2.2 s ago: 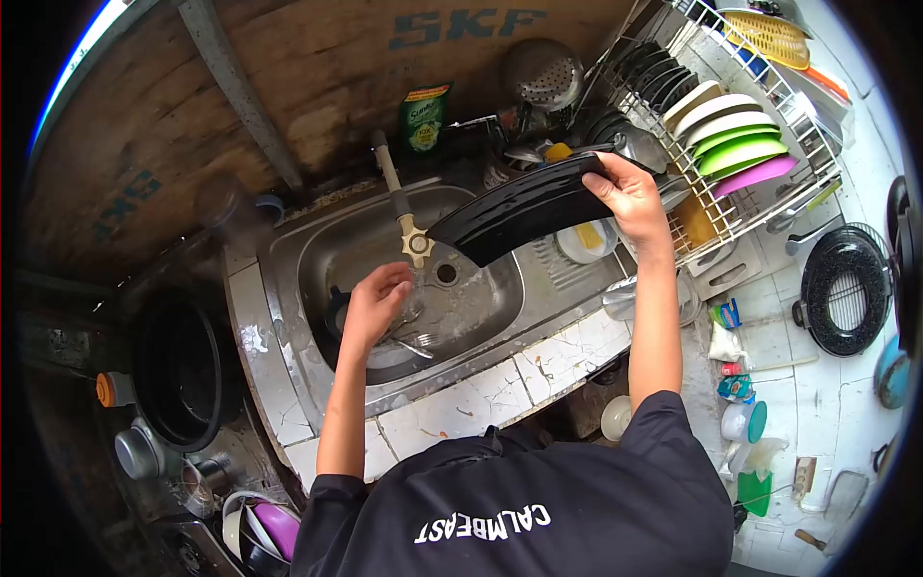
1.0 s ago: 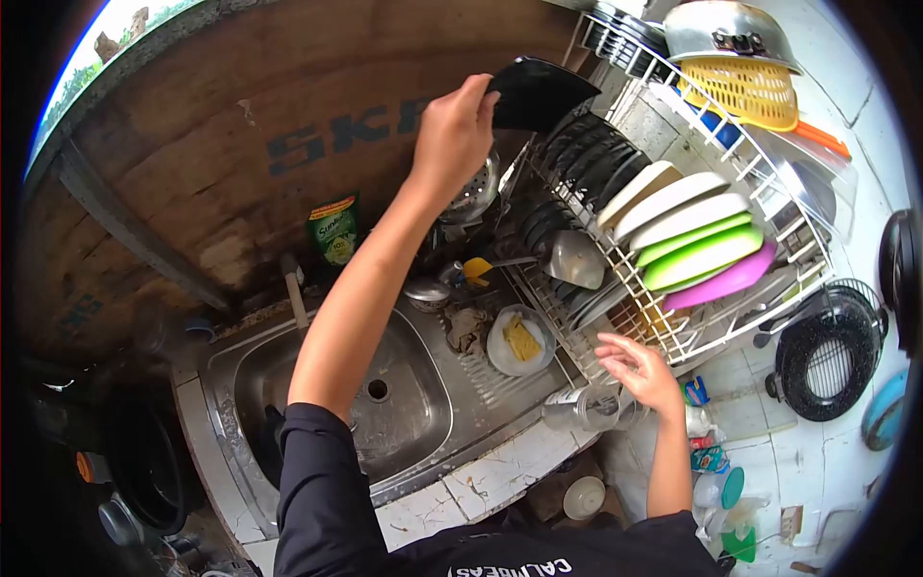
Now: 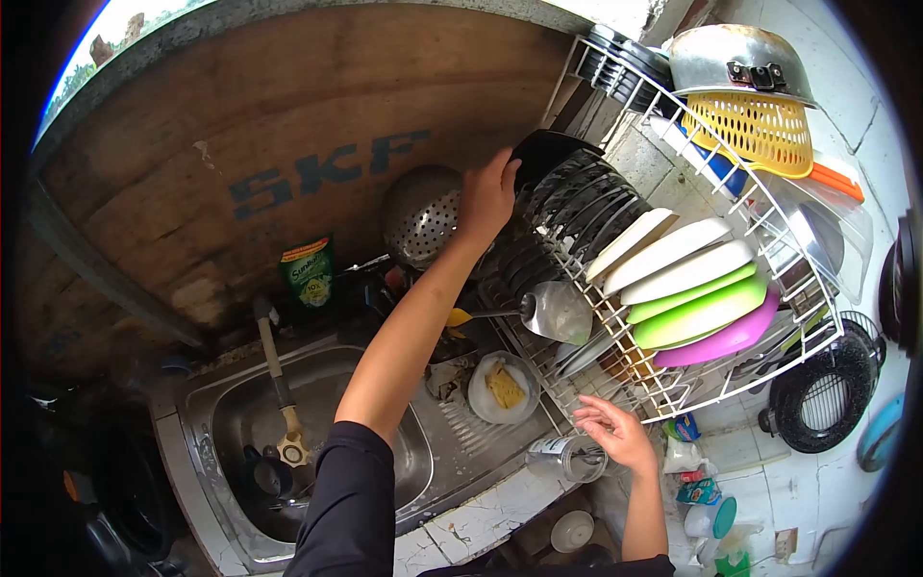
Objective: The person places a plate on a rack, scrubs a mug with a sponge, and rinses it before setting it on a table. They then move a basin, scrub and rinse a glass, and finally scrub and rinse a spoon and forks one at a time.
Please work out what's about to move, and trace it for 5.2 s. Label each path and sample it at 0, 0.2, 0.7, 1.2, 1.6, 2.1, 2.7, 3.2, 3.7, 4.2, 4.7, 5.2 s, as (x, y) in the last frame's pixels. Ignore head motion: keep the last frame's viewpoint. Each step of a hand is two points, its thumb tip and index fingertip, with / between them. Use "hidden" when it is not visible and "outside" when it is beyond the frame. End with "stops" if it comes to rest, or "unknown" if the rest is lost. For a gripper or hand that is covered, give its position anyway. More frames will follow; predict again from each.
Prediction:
black rectangular plate: (554, 154) (559, 153) (572, 137) (594, 140) (599, 140) (597, 142) (536, 207) hidden hidden hidden hidden hidden
blue mug: (273, 475) (273, 475) (273, 475) (273, 475) (273, 475) (273, 475) (273, 475) (268, 476) (316, 461) (345, 462) (342, 470) (350, 466)
left hand: (521, 160)/(515, 147) (513, 164)/(510, 149) (524, 154)/(517, 137) (549, 154)/(546, 139) (562, 148)/(560, 135) (555, 157)/(547, 144) (322, 289)/(327, 263) (274, 499)/(233, 470) (313, 494)/(281, 448) (335, 492)/(296, 444) (319, 472)/(315, 455) (309, 457)/(330, 452)
right hand: (586, 425)/(584, 397) (586, 427)/(583, 398) (584, 426)/(581, 398) (586, 430)/(583, 404) (585, 429)/(582, 402) (593, 439)/(592, 412) (532, 478)/(521, 450) (338, 509)/(331, 497) (343, 483)/(341, 467) (338, 464)/(337, 448) (330, 473)/(348, 464) (343, 464)/(346, 461)

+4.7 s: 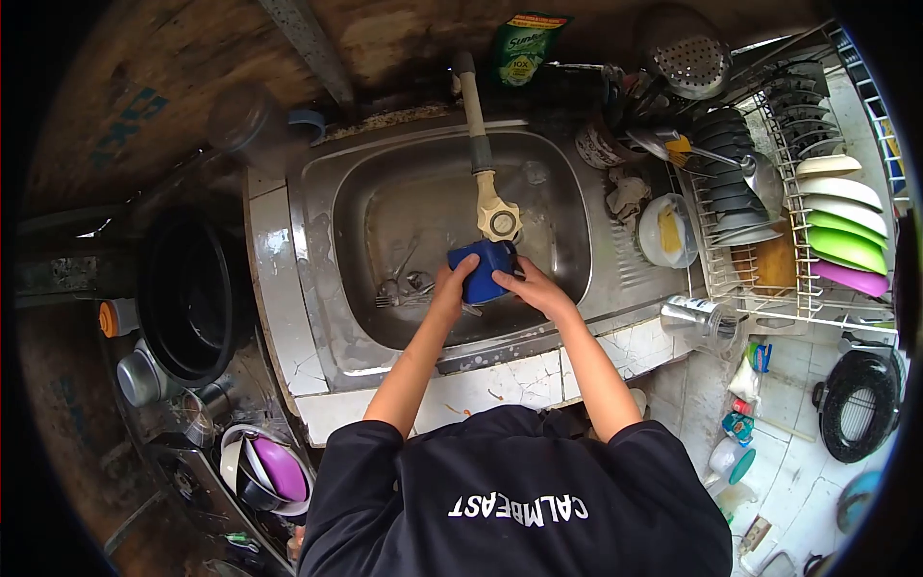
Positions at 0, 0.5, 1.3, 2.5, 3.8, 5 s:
blue mug: (483, 271) (492, 268) (483, 262) (492, 272) (487, 256) (478, 302)
left hand: (485, 263)/(471, 246) (472, 245)/(485, 246) (489, 296)/(467, 226) (492, 280)/(491, 246) (494, 286)/(476, 216) (458, 278)/(483, 287)
right hand: (500, 266)/(504, 263) (516, 259)/(508, 258) (513, 273)/(499, 236) (527, 237)/(505, 246) (511, 236)/(503, 227) (612, 249)/(600, 252)

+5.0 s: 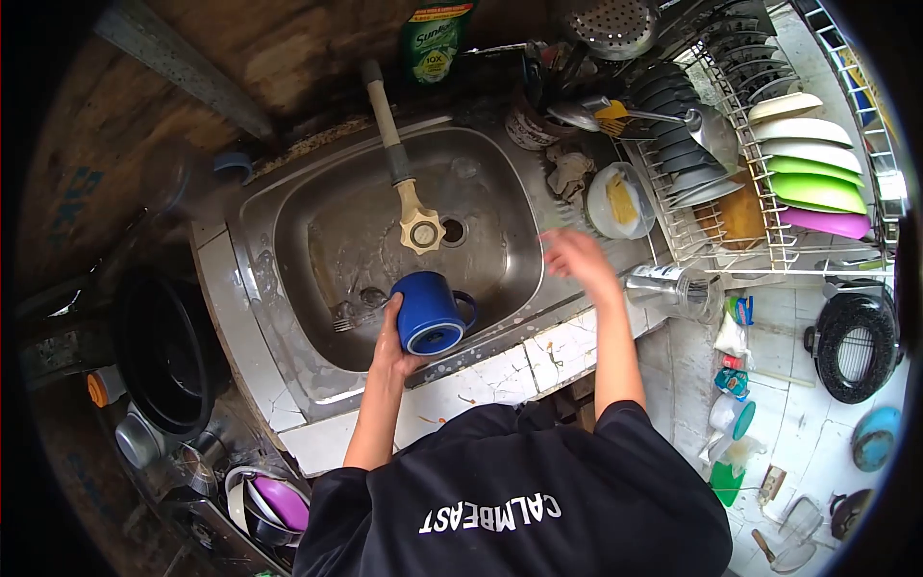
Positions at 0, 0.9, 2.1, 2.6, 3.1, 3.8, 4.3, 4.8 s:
blue mug: (428, 312) (307, 352) (345, 400) (370, 394) (382, 394) (375, 406) (373, 432) (378, 436)
yellow sponge: (620, 201) hidden hidden hidden (376, 376) (351, 402) (395, 463) (414, 446)
left hand: (400, 292)/(430, 296) (268, 384)/(288, 323) (407, 430)/(263, 403) (419, 415)/(284, 403) (425, 411)/(299, 391) (427, 424)/(282, 412) (422, 439)/(259, 435) (425, 449)/(267, 440)
right hand: (553, 234)/(543, 239) (626, 184)/(632, 188) (373, 411)/(368, 403) (377, 403)/(376, 395) (424, 381)/(423, 375) (348, 390)/(331, 386) (438, 437)/(382, 400) (450, 422)/(443, 413)

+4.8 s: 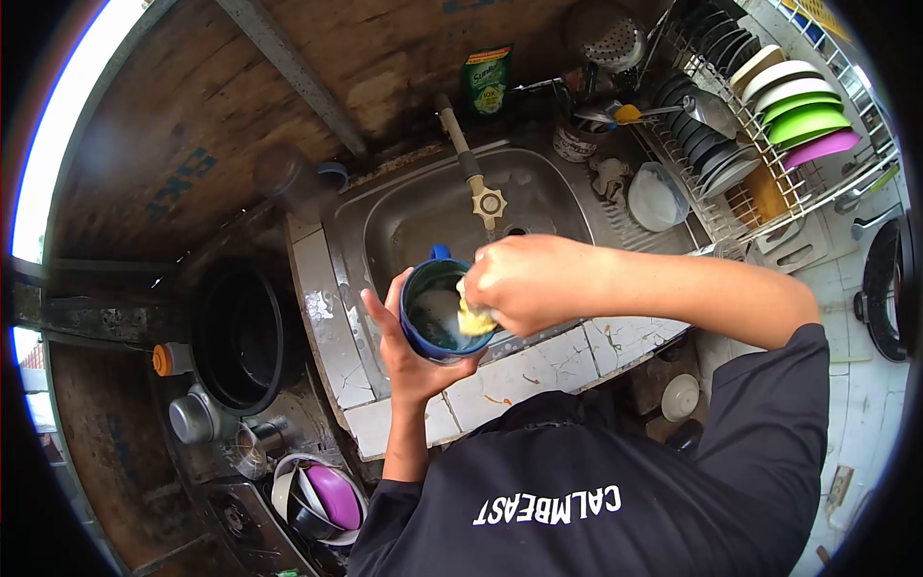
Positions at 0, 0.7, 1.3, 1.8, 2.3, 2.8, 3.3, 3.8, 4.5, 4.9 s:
blue mug: (446, 309) (420, 276) (408, 260) (440, 278) (455, 260) (426, 242) (438, 249) (411, 242) (380, 289) (391, 282)
yellow sponge: (475, 312) (478, 249) (417, 287) (465, 234) (435, 207) (430, 218) (489, 209) (375, 255) (376, 239) (400, 281)
left hand: (484, 348)/(357, 288) (452, 308)/(334, 250) (410, 296)/(366, 245) (427, 316)/(387, 228) (462, 303)/(446, 305) (434, 248)/(439, 239) (397, 259)/(418, 241) (367, 280)/(376, 252) (340, 300)/(357, 272) (347, 292)/(371, 266)
right hand: (506, 307)/(501, 302) (508, 269)/(467, 245) (442, 308)/(418, 279) (453, 223)/(435, 209) (451, 211)/(434, 189) (445, 234)/(438, 194) (490, 238)/(492, 201) (396, 282)/(375, 256) (404, 265)/(383, 241) (433, 300)/(408, 276)

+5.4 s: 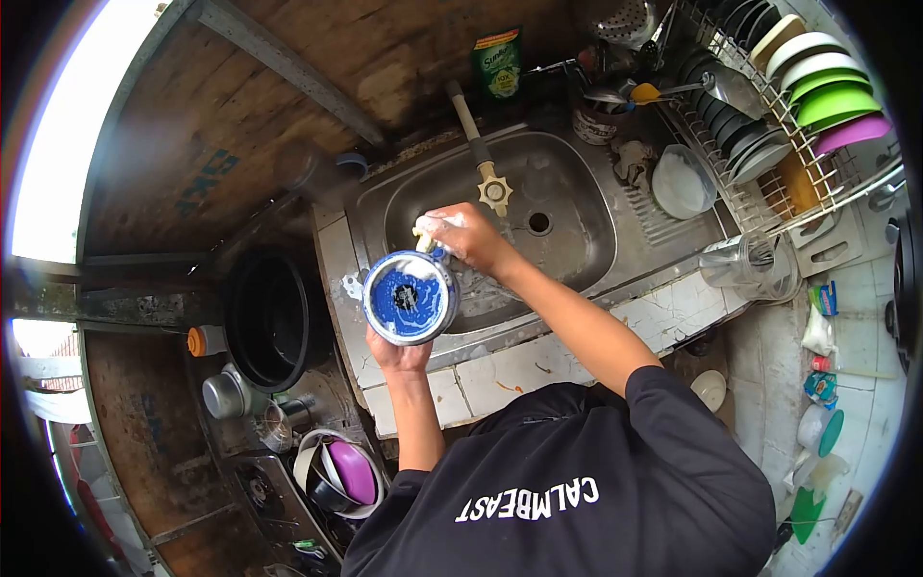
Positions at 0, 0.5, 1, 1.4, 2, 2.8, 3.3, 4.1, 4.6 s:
blue mug: (410, 297) (364, 280) (382, 276) (402, 295) (501, 256) (482, 221) (516, 254) (472, 250) (459, 253)
yellow sponge: (428, 234) (387, 238) (417, 239) (499, 277) (680, 183) stops
left hand: (372, 301)/(390, 277) (347, 292)/(362, 262) (352, 291)/(368, 265) (367, 307)/(383, 285) (470, 252)/(487, 243) (469, 229)/(482, 216) (484, 235)/(488, 230) (460, 236)/(448, 230) (443, 244)/(431, 237)
right hand: (423, 230)/(416, 236) (398, 270)/(392, 226) (421, 245)/(420, 240) (496, 268)/(485, 270) (618, 169)/(615, 161) (485, 244)/(501, 188) (520, 224)/(517, 226) (494, 205)/(482, 210) (480, 209)/(473, 214)

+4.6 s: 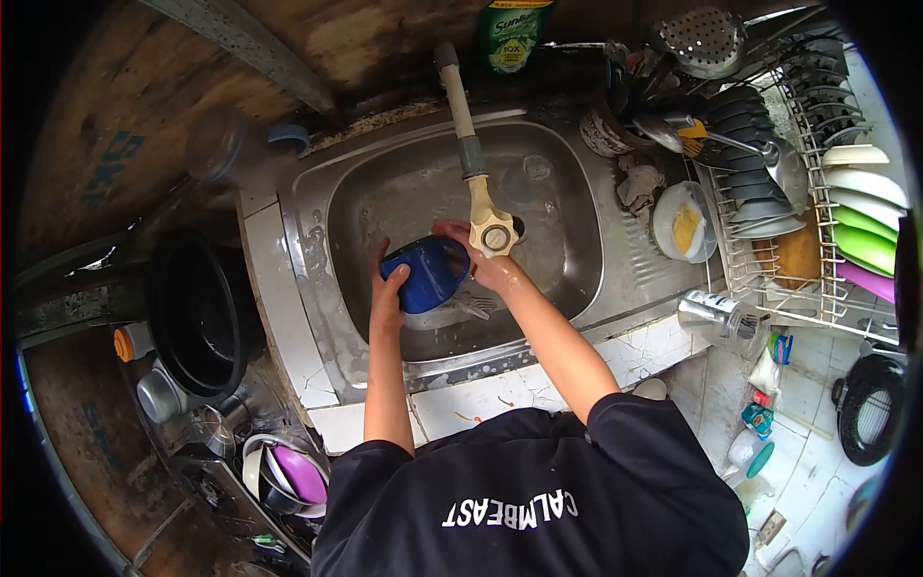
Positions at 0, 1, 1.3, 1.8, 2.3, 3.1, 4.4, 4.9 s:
blue mug: (423, 274) (473, 262) (497, 252) (477, 262) (491, 277) (476, 244) (477, 282) (494, 261)
left hand: (404, 267)/(386, 243) (458, 239)/(454, 232) (482, 228)/(481, 225) (447, 236)/(471, 233) (489, 316)/(477, 245) (470, 261)/(468, 201) (474, 273)/(471, 250) (460, 225)/(470, 228)
right hand: (455, 222)/(444, 223) (481, 243)/(484, 245) (494, 228)/(492, 247) (491, 225)/(473, 228) (506, 315)/(497, 236) (481, 272)/(488, 202) (479, 276)/(483, 239) (503, 218)/(484, 243)

